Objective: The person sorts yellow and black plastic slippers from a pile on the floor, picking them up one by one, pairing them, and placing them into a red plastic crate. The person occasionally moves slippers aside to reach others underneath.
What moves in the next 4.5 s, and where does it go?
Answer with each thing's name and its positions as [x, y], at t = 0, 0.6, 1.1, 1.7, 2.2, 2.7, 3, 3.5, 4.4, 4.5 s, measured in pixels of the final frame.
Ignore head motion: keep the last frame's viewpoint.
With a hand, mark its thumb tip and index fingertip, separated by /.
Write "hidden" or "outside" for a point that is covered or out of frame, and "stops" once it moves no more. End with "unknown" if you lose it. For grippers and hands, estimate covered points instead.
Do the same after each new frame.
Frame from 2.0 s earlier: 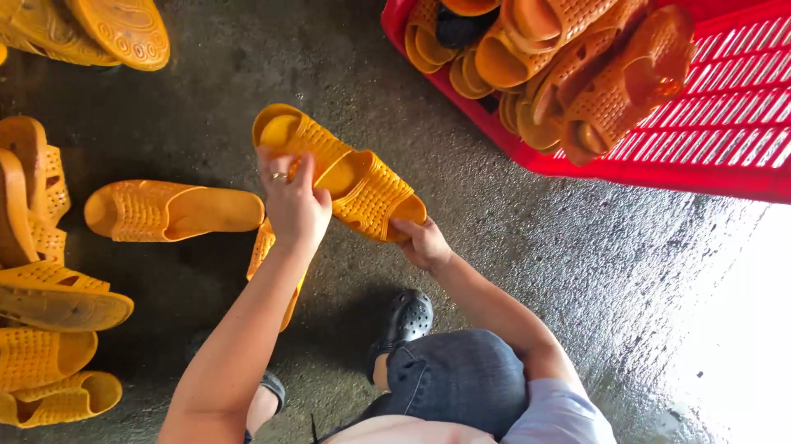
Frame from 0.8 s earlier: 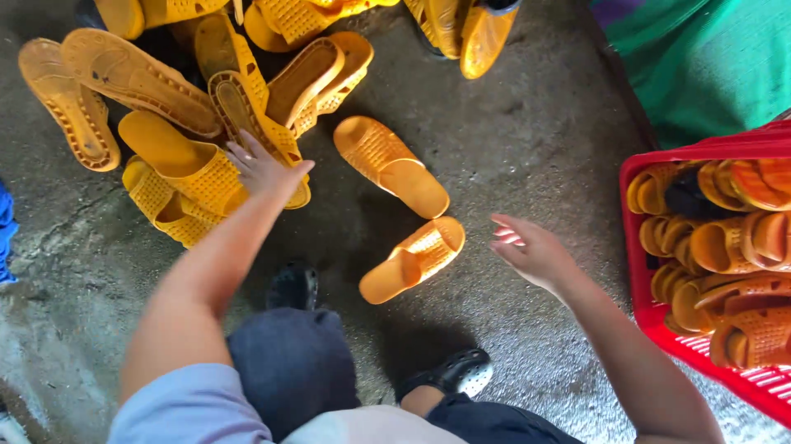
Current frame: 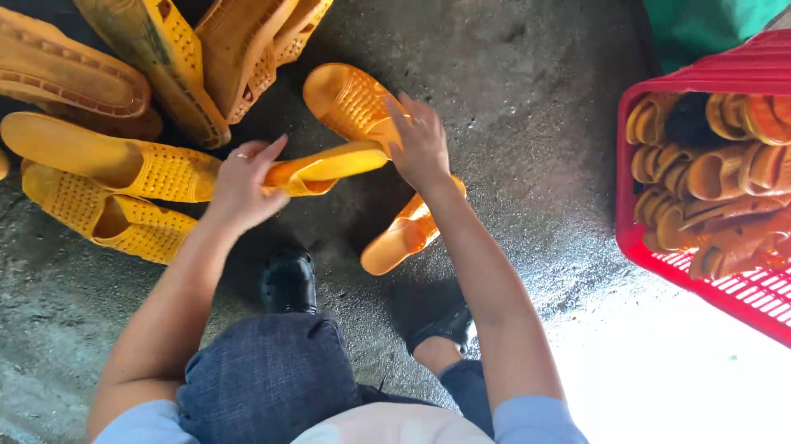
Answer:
orange perforated slipper: [358, 113] [434, 121] [482, 160] [418, 170] [414, 169] [492, 237] [651, 292] [744, 237] hidden hidden
yellow perforated slipper: [324, 169] [320, 164] [357, 155] [329, 171] [362, 155] [473, 181] [704, 252] hidden hidden hidden
nested pair of orange slippers: [260, 49] [260, 49] [260, 49] [260, 49] [260, 49] [260, 49] [260, 49] [263, 19] [569, 223] [635, 241]
left hand: [282, 194]/[283, 147] [305, 210]/[312, 165] [319, 196]/[311, 172] [332, 198]/[339, 170] [348, 192]/[390, 129] [430, 203]/[504, 182] [432, 163]/[466, 107] [273, 89]/[215, 9] [442, 131]/[452, 115] [426, 132]/[427, 134]
right hand: [389, 149]/[392, 100] [445, 95]/[444, 90] [509, 155]/[524, 152] [449, 172]/[440, 173] [456, 165]/[465, 158] [511, 271]/[502, 238] [614, 330]/[622, 309] [633, 231]/[629, 222] [538, 272]/[552, 254] [588, 288]/[594, 273]

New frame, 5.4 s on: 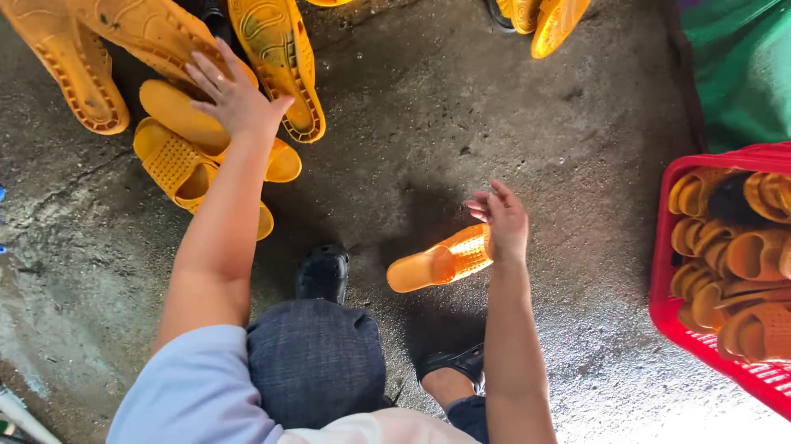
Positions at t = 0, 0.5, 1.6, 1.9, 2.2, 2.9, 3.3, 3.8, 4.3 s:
large orange slipper: [154, 37] [175, 59] [355, 56] [547, 161] [522, 193] [504, 187] [589, 229] outside hidden
stained yellow slipper: [279, 62] [279, 62] [389, 123] [483, 210] [534, 257] [500, 242] [495, 252] [707, 409] hidden
left hand: [292, 102]/[215, 40] [192, 109]/[178, 83] [346, 176]/[357, 131] [479, 209]/[511, 188] [485, 261]/[508, 217] [502, 192]/[498, 172] [564, 251]/[581, 215] [543, 277]/[555, 245] [504, 281]/[510, 265]
right hand: [494, 197]/[493, 181] [485, 202]/[492, 183] [482, 202]/[538, 142] [600, 256]/[614, 220] [622, 304]/[620, 290] [592, 304]/[599, 301] [582, 293]/[594, 279] [726, 439]/[734, 423] [573, 279]/[575, 261]

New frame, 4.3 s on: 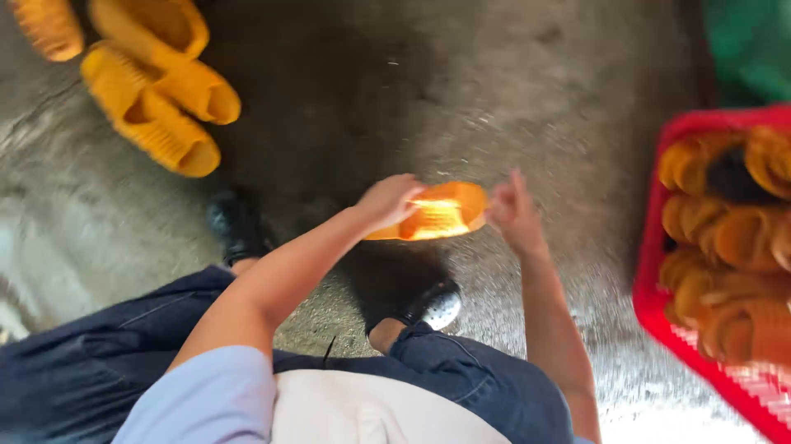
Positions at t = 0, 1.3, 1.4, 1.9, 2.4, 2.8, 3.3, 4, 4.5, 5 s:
small orange slipper: [426, 212] [453, 190] [453, 196] [466, 153] [489, 150] [464, 127] stops
yellow perforated slipper: [171, 68] [369, 108] [386, 109] [383, 98] stops
nested pair of yellow slippers: [148, 111] [148, 111] [148, 111] [128, 115] [323, 107] [564, 221] outside outside hidden hidden
left hand: [413, 206]/[421, 188] [370, 170]/[367, 118] [371, 158]/[357, 95] [129, 104]/[115, 108] [318, 134]/[315, 113] [517, 219]/[532, 194] [469, 114]/[456, 108] outside outside outside
right hand: [498, 205]/[508, 187] [488, 198]/[506, 184] [496, 200]/[501, 194] [517, 190]/[512, 178] [543, 206]/[552, 188] [519, 275]/[535, 253] [789, 225]/outside [505, 137]/[521, 109] [380, 92]/[423, 52] [381, 54]/[434, 13]

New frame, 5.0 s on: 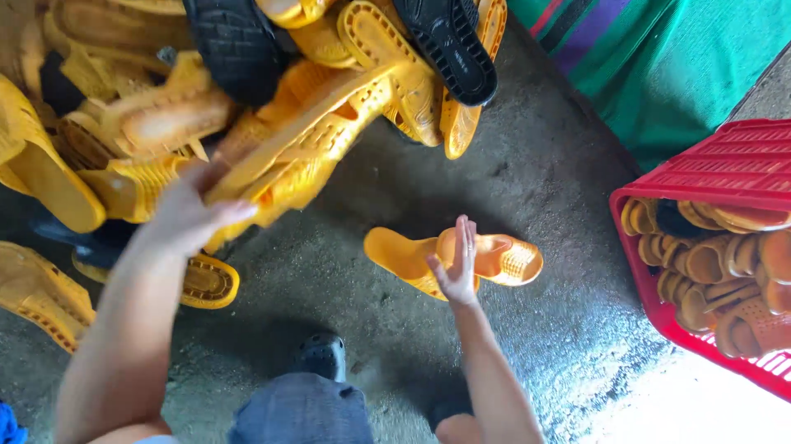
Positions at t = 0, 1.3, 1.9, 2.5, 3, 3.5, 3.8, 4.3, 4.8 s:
nested pair of yellow-orange slippers: [303, 136] outside hidden hidden hidden hidden hidden hidden hidden
nested pair of yellow slippers: [303, 110] [303, 110] [285, 116] [298, 155] [357, 248] [374, 242] [368, 242] [375, 240] [435, 247]
yellow slipper with dirty sole: hidden hidden hidden hidden hidden hidden [113, 51] [265, 139] [302, 140]
left hand: [250, 208]/[242, 159] [449, 267]/[449, 266] [283, 157]/[237, 112] [274, 175]/[253, 162] [310, 267]/[308, 229] [161, 96]/[74, 19] [101, 53]/[43, 14] [302, 208]/[297, 198] [334, 199]/[269, 134]
right hand: [424, 257]/[454, 219] [790, 424]/[775, 399] [393, 251]/[427, 207] [438, 226]/[469, 201] [405, 230]/[406, 214] [427, 241]/[427, 237] [424, 236]/[425, 232] [428, 234]/[428, 229] [488, 258]/[481, 254]

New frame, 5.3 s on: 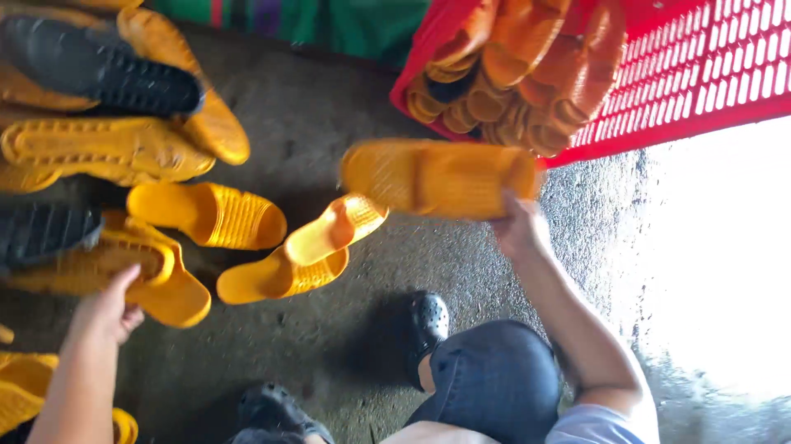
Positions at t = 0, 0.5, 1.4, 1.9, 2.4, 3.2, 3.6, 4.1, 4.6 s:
small orange slipper: [336, 228] [336, 228] [336, 228] [336, 228] [336, 228] [336, 228] [394, 211] [382, 222] [416, 204]
nested pair of yellow slippers: [439, 179] [708, 82] hidden hidden hidden hidden hidden hidden hidden
yellow slipper with dirty sole: [89, 265] [379, 183] [420, 186] [449, 205] [381, 236] [269, 267] stops
yellow perforated slipper: [161, 281] [376, 280] [416, 269] [419, 217] [455, 222] [408, 227] [365, 236] [275, 237] [350, 199]
small white scrap: hidden [416, 186] [456, 199] [502, 139] [496, 128] stops
left hand: [134, 270]/[129, 281] [384, 242]/[375, 226] [429, 242]/[407, 234] [436, 251]/[411, 237] [369, 240]/[364, 239] [303, 277]/[256, 263] [363, 267]/[351, 211] [277, 267]/[248, 257] [374, 217]/[334, 211]
right hand: [510, 188]/[507, 176] [518, 159]/[509, 141] [435, 213]/[436, 201] [491, 161]/[490, 152] [473, 182]/[468, 181] [410, 170]/[394, 157] [407, 208]/[410, 196] [415, 204]/[421, 206] [444, 201]/[446, 205]

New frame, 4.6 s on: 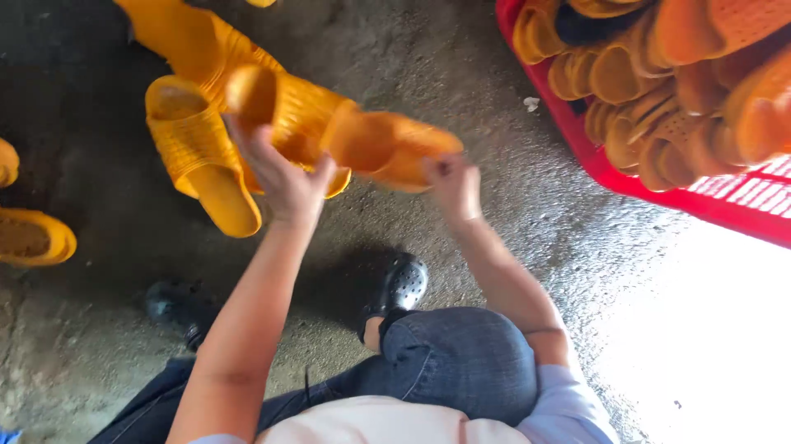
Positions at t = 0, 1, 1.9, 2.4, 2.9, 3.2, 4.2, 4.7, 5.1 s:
yellow perforated slipper: [315, 179] [315, 179] [330, 162] [424, 170] hidden hidden hidden hidden hidden
yellow slipper with dirty sole: [200, 154] [200, 154] [220, 106] [373, 89] hidden hidden hidden hidden hidden
yellow perforated slipper: hidden hidden hidden hidden hidden outside outside [119, 192] [177, 205]
left hand: [322, 150]/[264, 125] [204, 191]/[161, 123] [241, 136]/[193, 108] [387, 151]/[364, 74] [321, 136]/[311, 85] [173, 173]/[152, 142] outside outside outside
right hand: [422, 163]/[424, 167] [463, 111]/[461, 93] [395, 179]/[386, 170] [439, 187]/[449, 164] [751, 156]/[755, 137] [618, 112]/[619, 95] [22, 182]/[12, 134] [76, 192]/[68, 185] [149, 207]/[145, 197]

